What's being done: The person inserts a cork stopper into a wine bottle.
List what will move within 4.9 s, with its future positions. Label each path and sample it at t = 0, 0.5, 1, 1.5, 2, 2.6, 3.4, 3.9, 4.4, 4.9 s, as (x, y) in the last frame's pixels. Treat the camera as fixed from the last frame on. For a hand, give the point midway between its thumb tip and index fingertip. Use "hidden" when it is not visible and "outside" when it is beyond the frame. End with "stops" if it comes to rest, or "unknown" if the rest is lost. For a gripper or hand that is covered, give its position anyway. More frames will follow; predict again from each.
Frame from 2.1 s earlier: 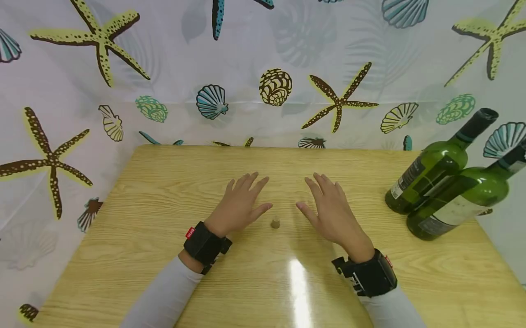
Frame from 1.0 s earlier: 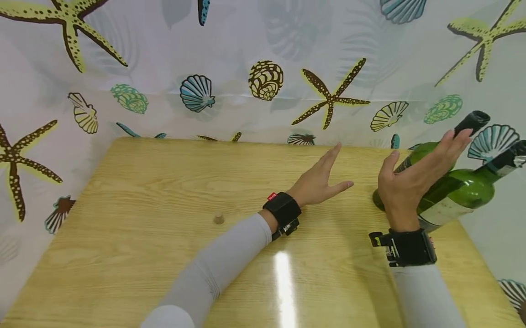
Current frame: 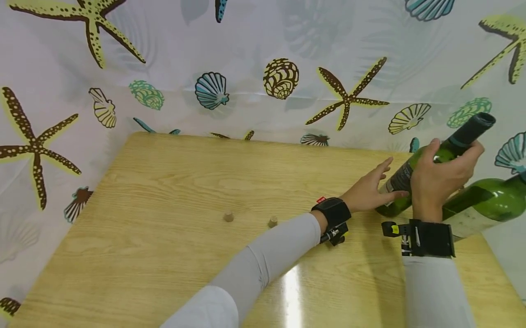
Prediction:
green wine bottle with dark label: (426, 169) (395, 167) (371, 170) (339, 174) (314, 178) (292, 178) (265, 191) stops
left hand: (392, 173) (385, 168) (361, 178) (339, 170) (318, 171) (296, 169) (276, 180) (278, 187) stops
right hand: (443, 135) (405, 135) (372, 139) (339, 147) (315, 151) (290, 151) (267, 164) (279, 166) (257, 249) (261, 242)

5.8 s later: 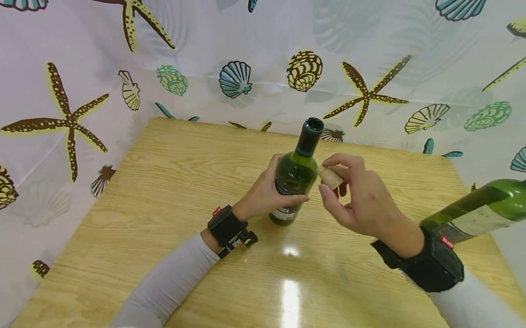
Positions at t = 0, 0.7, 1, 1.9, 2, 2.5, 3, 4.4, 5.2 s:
green wine bottle with dark label: (294, 178) (294, 177) (294, 177) (295, 177) (295, 177) (296, 177) (297, 178) (300, 182) (305, 183)
tan cork stopper: (330, 178) (324, 113) (318, 117) (316, 117) (318, 118) (321, 117) (321, 120) (333, 122) (344, 123)
left hand: (300, 176) (300, 176) (300, 177) (290, 182) (290, 183) (293, 182) (294, 184) (295, 180) (304, 181)
right hand: (323, 174) (321, 113) (313, 121) (310, 122) (310, 122) (311, 123) (315, 125) (318, 129) (327, 128)

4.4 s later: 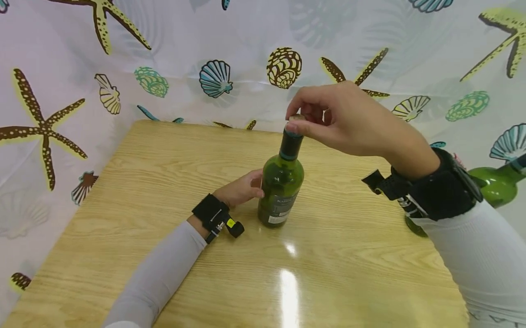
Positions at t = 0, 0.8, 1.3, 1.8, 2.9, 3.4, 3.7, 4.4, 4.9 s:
green wine bottle with dark label: (282, 180) (287, 182) (290, 182) (291, 188) (292, 189) (294, 155) (286, 136) (278, 117) (281, 115)
tan cork stopper: (296, 120) (306, 120) (310, 121) (313, 127) (308, 127) (310, 92) (298, 72) (286, 54) (286, 54)
left hand: (277, 178) (286, 179) (290, 185) (294, 186) (292, 175) (294, 142) (285, 123) (277, 105) (259, 150)
right hand: (291, 127) (300, 126) (301, 129) (305, 133) (293, 174) (298, 141) (289, 122) (281, 102) (363, 102)

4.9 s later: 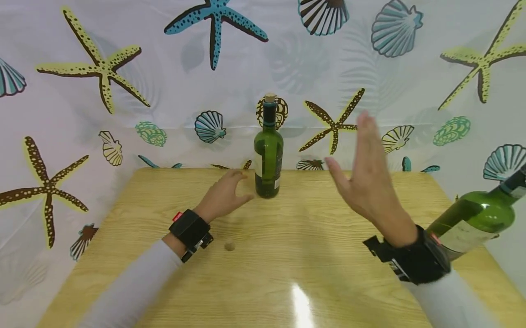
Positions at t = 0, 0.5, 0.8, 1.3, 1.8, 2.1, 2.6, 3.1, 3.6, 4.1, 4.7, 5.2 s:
green wine bottle with white label: (471, 223) (471, 223) (469, 226) (461, 224) (424, 220) (399, 218) (348, 219) (305, 227) (287, 228) (283, 230) stops
tan cork stopper: (229, 246) (229, 246) (230, 240) (231, 239) (248, 223) (264, 214) (291, 185) (320, 157) (296, 164) (292, 170) (290, 170) (288, 170)
left hand: (253, 185) (239, 228) (236, 240) (235, 237) (259, 220) (272, 211) (295, 184) (321, 155) (300, 160) (297, 171) (293, 175) (292, 172)
right hand: (341, 137) (516, 164) (487, 183) (460, 193) (422, 189) (396, 188) (340, 192) (297, 202) (280, 211) (276, 211) (284, 218) (280, 240)

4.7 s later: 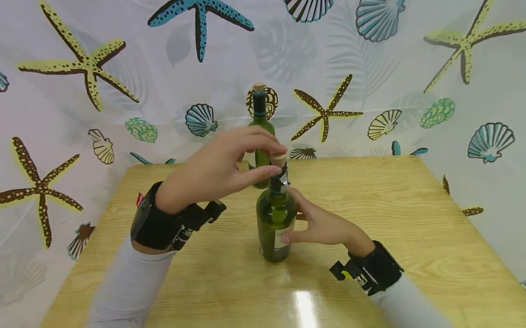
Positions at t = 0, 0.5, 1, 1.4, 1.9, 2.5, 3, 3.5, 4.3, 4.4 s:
right hand: (277, 206) (275, 227) (270, 227) (268, 238) (271, 233) (269, 231) (269, 225) (268, 233) (275, 232) (277, 226)

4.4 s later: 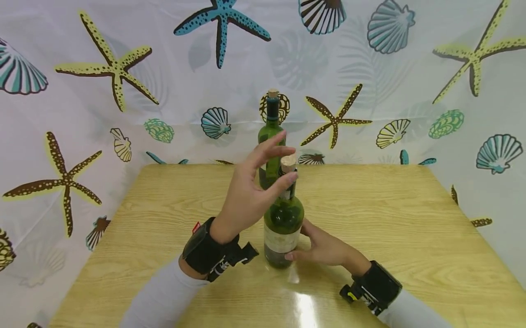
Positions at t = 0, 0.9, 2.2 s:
green wine bottle with white label: (284, 220) (291, 210) (314, 157)
tan cork stopper: (288, 163) (298, 154) (325, 104)
left hand: (292, 158) (292, 195) (316, 144)
right hand: (286, 226) (293, 199) (319, 151)

